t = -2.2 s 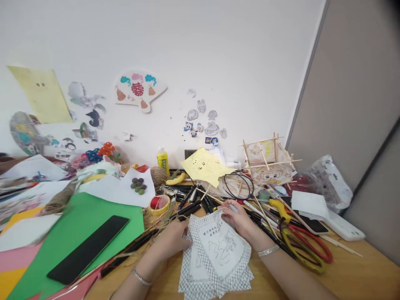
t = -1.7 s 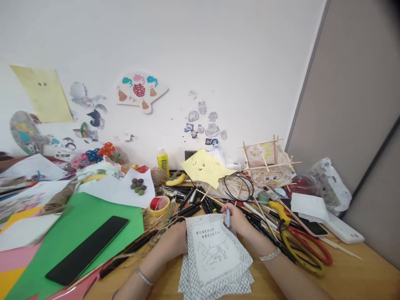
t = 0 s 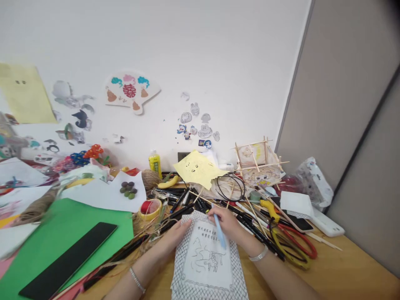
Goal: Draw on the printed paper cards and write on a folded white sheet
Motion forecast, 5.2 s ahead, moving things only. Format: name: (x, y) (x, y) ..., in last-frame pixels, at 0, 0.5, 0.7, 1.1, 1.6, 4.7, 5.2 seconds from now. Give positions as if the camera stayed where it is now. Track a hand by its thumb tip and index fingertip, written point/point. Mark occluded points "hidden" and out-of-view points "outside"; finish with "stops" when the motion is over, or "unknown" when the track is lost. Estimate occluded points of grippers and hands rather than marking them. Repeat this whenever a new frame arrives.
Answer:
light blue pen: (220, 231) (239, 216) (274, 202) (243, 213) (221, 229) hidden (218, 138)
printed paper card with horse drawing: (208, 259) (221, 236) (252, 230) (244, 238) (216, 267) hidden hidden
stack of printed cards with mountain drawing: (181, 279) (209, 273) (211, 263) (212, 265) (210, 294) hidden hidden
left hand: (194, 219)/(201, 222) (197, 224)/(200, 228) (198, 228)/(200, 229) (199, 234)/(199, 227) (202, 237)/(200, 222) unknown
right hand: (210, 218)/(206, 220) (223, 205)/(221, 205) (241, 197)/(240, 195) (226, 212)/(225, 209) (211, 224)/(209, 219) (217, 149)/(219, 147) (215, 132)/(215, 131)

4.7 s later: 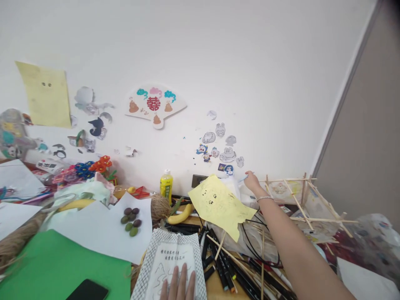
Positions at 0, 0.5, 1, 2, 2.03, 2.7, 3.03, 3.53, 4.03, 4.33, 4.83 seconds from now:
light blue pen: hidden (248, 166) (296, 222) (280, 286) (278, 290) outside outside outside outside outside outside
creased white sheet: hidden hidden (294, 281) outside outside outside outside outside outside outside outside
right hand: (241, 177)/(243, 174) (244, 158)/(244, 157) (262, 209)/(262, 201) (260, 285)/(253, 262) (257, 289)/(250, 266) outside/(268, 290) outside outside outside outside outside

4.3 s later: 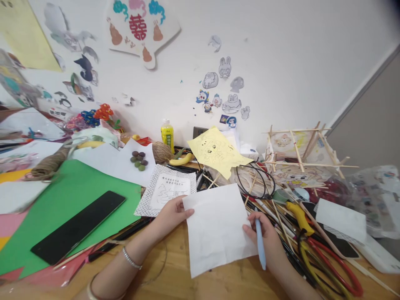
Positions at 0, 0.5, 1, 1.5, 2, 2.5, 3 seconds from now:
light blue pen: (261, 243) (258, 245) (256, 251) (254, 248) (247, 253) stops
printed paper card with horse drawing: (168, 192) (171, 193) (172, 185) (174, 178) (161, 171) (173, 190) (178, 179)
creased white sheet: (219, 228) (228, 242) (222, 244) stops
left hand: (197, 210)/(196, 205) (173, 215)/(179, 195) (174, 201)/(178, 202) (170, 188)/(168, 199) (146, 179)/(150, 185) (185, 213)/(187, 199) (168, 185)/(172, 182)
right hand: (243, 226)/(249, 222) (250, 238)/(248, 230) (251, 243)/(246, 234) (248, 242)/(244, 233) (243, 239)/(242, 238) (245, 242)/(241, 238) (247, 240)/(240, 236)

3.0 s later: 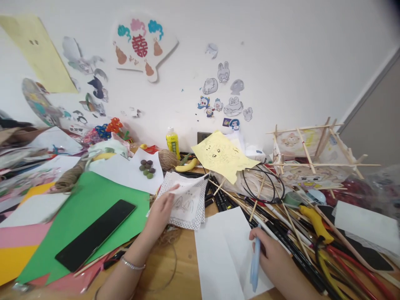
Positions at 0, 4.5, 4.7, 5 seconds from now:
light blue pen: (256, 262) (217, 224) (222, 209) (238, 209)
printed paper card with horse drawing: (183, 186) (178, 197) stops
folded white sheet: hidden (204, 248) (204, 245) (197, 240)
right hand: (258, 248)/(250, 244) (206, 205)/(208, 204) (215, 195)/(216, 197) (215, 203)/(222, 207)

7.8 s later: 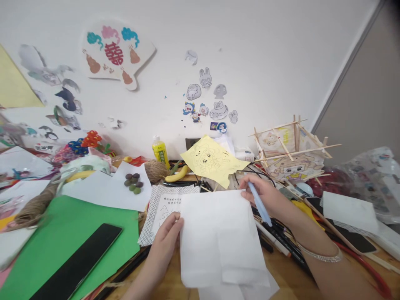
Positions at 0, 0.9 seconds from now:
light blue pen: (259, 203) (227, 245)
folded white sheet: (220, 239) (213, 263)
right hand: (240, 194)/(242, 191) (202, 226)/(206, 215)

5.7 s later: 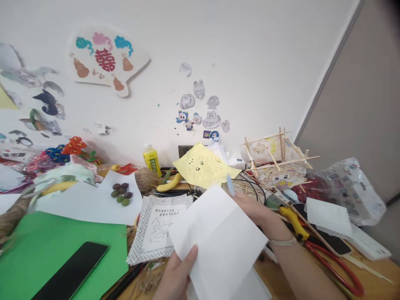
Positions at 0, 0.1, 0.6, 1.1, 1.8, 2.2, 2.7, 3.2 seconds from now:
light blue pen: hidden (240, 185) (243, 197) (238, 204) (236, 201) (243, 201) (252, 202) (223, 159)
creased white sheet: (252, 287) (252, 287) (252, 287) (252, 287) (252, 287) (237, 249) (226, 217) (212, 172)
folded white sheet: (217, 242) (209, 237) (218, 242) (224, 261) (213, 248) (159, 215) (154, 207) (148, 214)
left hand: (194, 244)/(195, 233) (191, 242)/(189, 231) (167, 232)/(193, 233) (206, 254)/(205, 258) (194, 239)/(188, 248) (147, 223)/(144, 225) (149, 224)/(147, 224) (141, 224)/(142, 219)

